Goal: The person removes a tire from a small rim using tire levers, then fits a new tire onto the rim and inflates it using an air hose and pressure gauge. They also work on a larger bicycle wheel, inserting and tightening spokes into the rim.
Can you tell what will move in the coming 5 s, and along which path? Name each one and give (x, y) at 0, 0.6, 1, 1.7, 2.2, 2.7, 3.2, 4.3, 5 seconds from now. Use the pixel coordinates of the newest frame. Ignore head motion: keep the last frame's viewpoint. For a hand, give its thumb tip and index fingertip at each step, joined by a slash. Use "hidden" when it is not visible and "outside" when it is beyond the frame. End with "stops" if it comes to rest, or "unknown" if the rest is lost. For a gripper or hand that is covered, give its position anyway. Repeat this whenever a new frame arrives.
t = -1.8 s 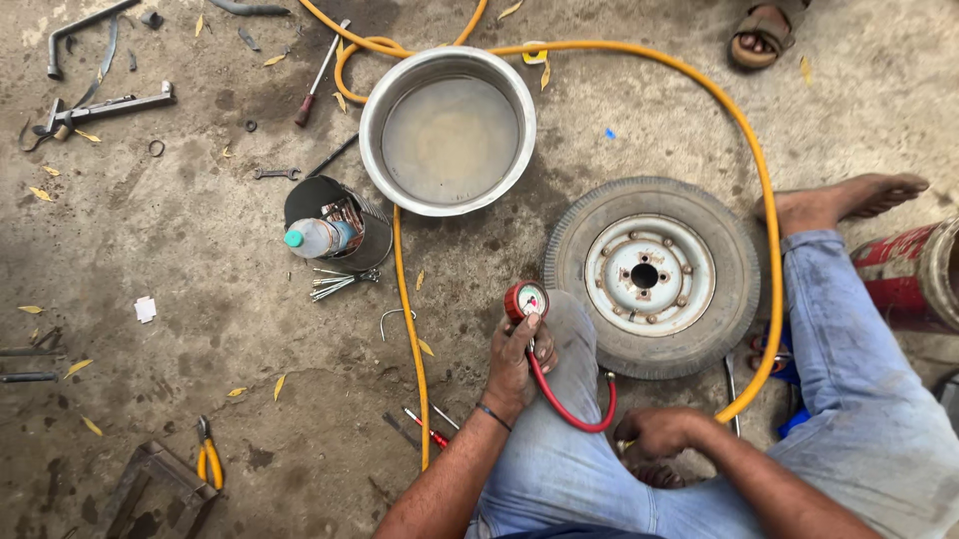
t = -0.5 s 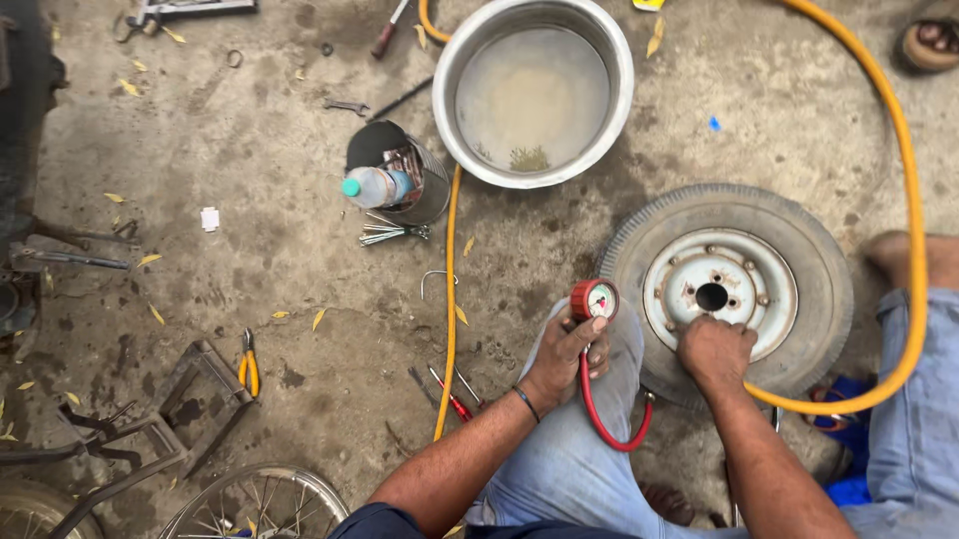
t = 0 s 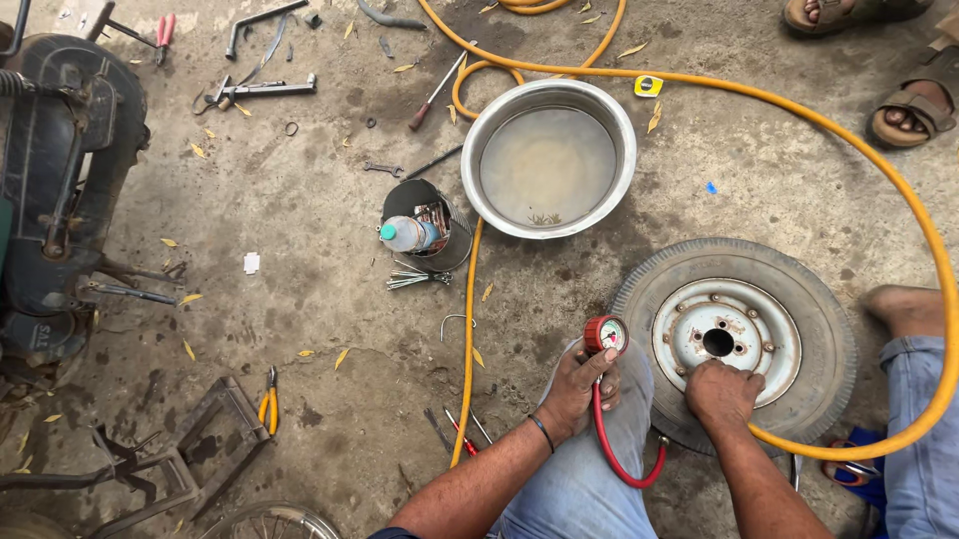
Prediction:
red tire pressure gauge with short hose: (605, 334) (611, 341) (610, 345) (606, 347) (606, 349) (608, 345) (607, 342) (604, 347) (592, 303)
left hand: (612, 353)/(610, 352) (611, 355)/(608, 355) (613, 360)/(609, 360) (619, 364)/(614, 362) (617, 365)/(613, 362) (618, 362)/(614, 361) (615, 361)/(612, 360) (611, 365)/(609, 362) (604, 308)/(607, 332)
right hand: (705, 374)/(713, 375) (697, 379)/(706, 380) (701, 377)/(709, 376) (699, 384)/(704, 387) (705, 381)/(712, 383) (703, 380)/(712, 386) (704, 381)/(713, 383) (697, 385)/(704, 384) (685, 394)/(705, 431)

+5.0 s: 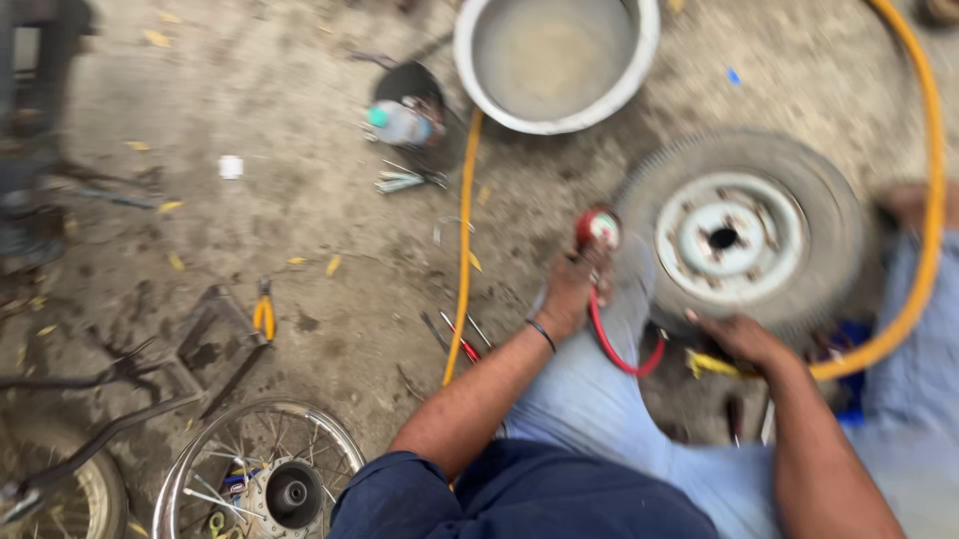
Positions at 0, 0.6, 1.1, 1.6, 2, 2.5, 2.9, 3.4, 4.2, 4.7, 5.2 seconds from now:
red tire pressure gauge with short hose: (598, 231) (669, 241) (703, 254) (717, 264) (701, 260) (462, 185) (395, 153) (422, 191) stops
long yellow air hose: (842, 365) (851, 338) (851, 338) (851, 338) (851, 338) (813, 346) (836, 364) (861, 208) (815, 376) (922, 364) (921, 324)
left hand: (610, 233)/(613, 258) (642, 248)/(676, 266) (678, 236)/(718, 266) (693, 242)/(726, 276) (685, 248)/(717, 277) (469, 204)/(483, 210) (404, 173)/(392, 172) (625, 385)/(626, 372) (617, 375)/(613, 364) stops
right hand: (691, 308)/(710, 341) (756, 340)/(776, 362) (752, 270)/(753, 279) (719, 282)/(731, 292) (729, 274)/(730, 287) (701, 417)/(696, 406) (687, 434)/(682, 420) (683, 417)/(683, 404) (687, 424)/(695, 420) (713, 310)/(733, 313) (723, 303)/(747, 298)

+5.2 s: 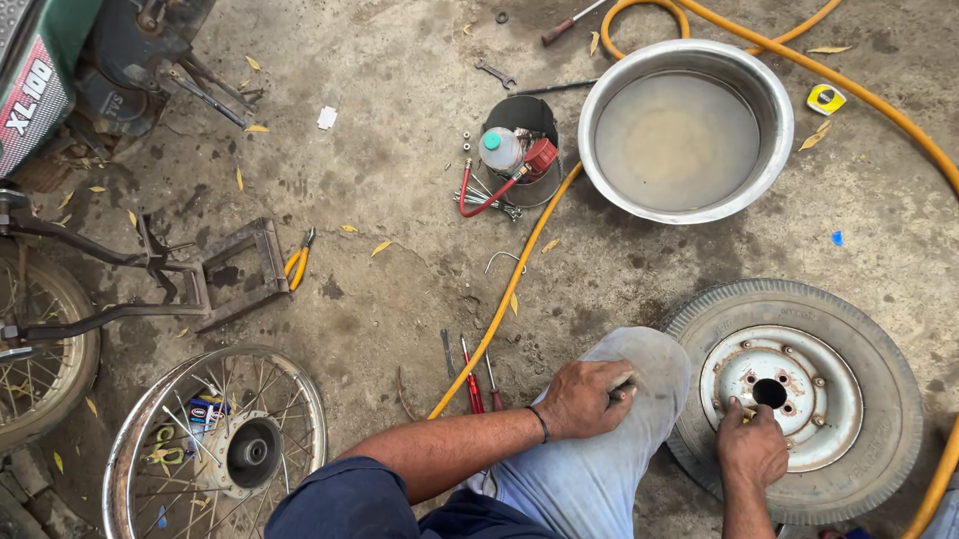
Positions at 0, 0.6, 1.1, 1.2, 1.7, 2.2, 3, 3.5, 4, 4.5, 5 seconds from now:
long yellow air hose: (923, 514) (913, 100) outside outside outside (916, 151) (938, 152) (937, 144) outside outside outside
left hand: (629, 397)/(629, 388) (635, 375)/(639, 366) (637, 381)/(635, 371) (636, 389)/(635, 379) (634, 396)/(633, 386) (639, 406)/(635, 397) (645, 404)/(644, 392) stops

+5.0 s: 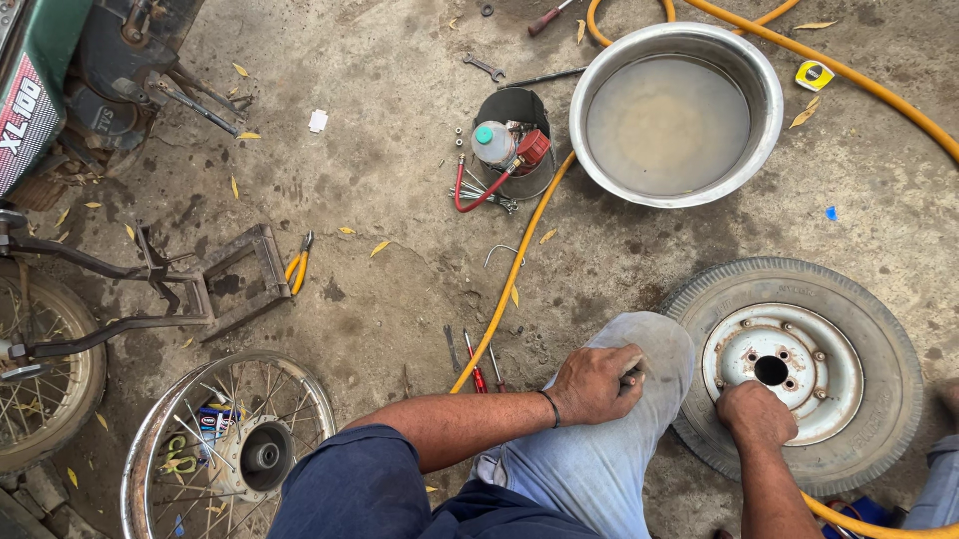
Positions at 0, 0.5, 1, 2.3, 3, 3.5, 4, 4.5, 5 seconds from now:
red tire pressure gauge with short hose: (532, 148) (532, 148) (532, 148) (568, 185) (729, 369) (739, 411) (755, 387) (730, 369) (545, 107)
long yellow air hose: (869, 532) (814, 500) (824, 511) outside outside stops
left hand: (638, 376)/(637, 369) (637, 378)/(634, 370) (637, 378)/(636, 371) (516, 230)/(513, 220) (711, 441)/(707, 438) (705, 459)/(703, 460) (723, 445)/(728, 441) (727, 422)/(727, 424) (544, 140)/(544, 158)
right hand: (734, 391)/(747, 403) (732, 396)/(741, 403) (734, 395)/(744, 405) (728, 390)/(747, 403) (836, 425)/(806, 418) (729, 406)/(740, 418) (749, 399)/(761, 401) (755, 405)/(754, 408) (767, 435)/(781, 434)

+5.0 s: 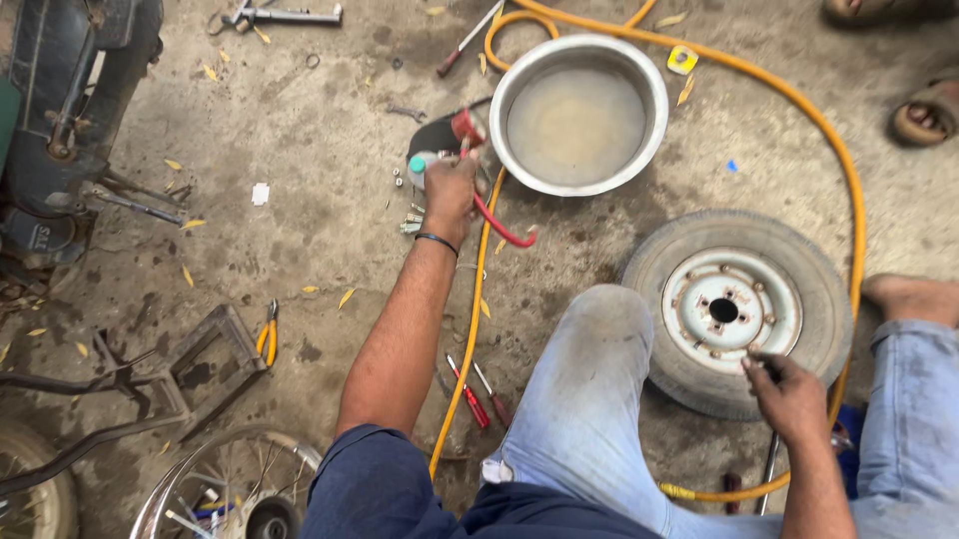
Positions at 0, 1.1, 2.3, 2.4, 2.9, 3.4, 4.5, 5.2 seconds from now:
red tire pressure gauge with short hose: (469, 130) (483, 164) stops
small tire on white rim: (733, 313) (733, 313) (733, 313) (733, 313) (748, 319) (830, 344) (825, 295) (872, 215)
left hand: (476, 158)/(481, 174) (542, 224)/(526, 201) (729, 352)/(722, 347) (729, 350)/(721, 345) (753, 361)/(741, 333) (807, 344)/(778, 355) (832, 412)/(852, 351) (888, 301)/(925, 231)
right hand: (746, 366)/(757, 362) (751, 371)/(760, 368) (937, 471)/(933, 473) (945, 470)/(941, 472) (899, 464)/(893, 469) (804, 436)/(956, 428) (774, 416)/(852, 362) (817, 398)/(831, 387)

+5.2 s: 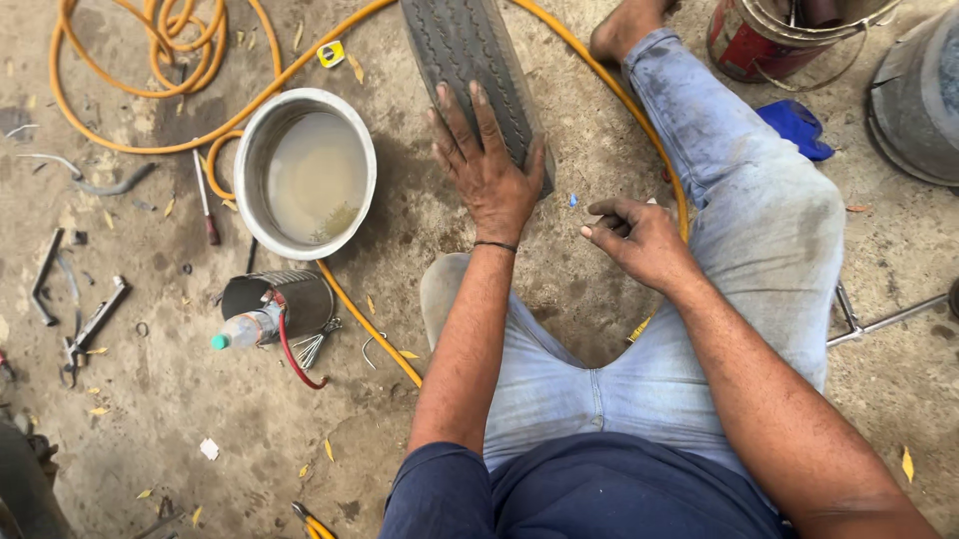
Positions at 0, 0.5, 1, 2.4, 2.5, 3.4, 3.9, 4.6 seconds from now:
small tire on white rim: (477, 82) (483, 70) (485, 84) hidden hidden (244, 451) stops
bunch of red and maroon screwdrivers: (442, 428) (442, 428) (442, 428) (442, 428) (442, 428) (442, 428) (423, 406) (416, 424)
left hand: (542, 129)/(476, 84) (529, 42)/outside (551, 117)/(511, 63) (499, 348)/(499, 341) (464, 372)/(464, 368) (464, 397)/(466, 414) (459, 387)/(445, 402) (452, 411)/(452, 414)
right hand: (586, 235)/(593, 211) (578, 236)/(587, 216) (591, 240)/(591, 225) (576, 253)/(577, 245) (573, 255)/(575, 247) (579, 254)/(578, 242) (570, 259)/(570, 245) (582, 252)/(584, 239)

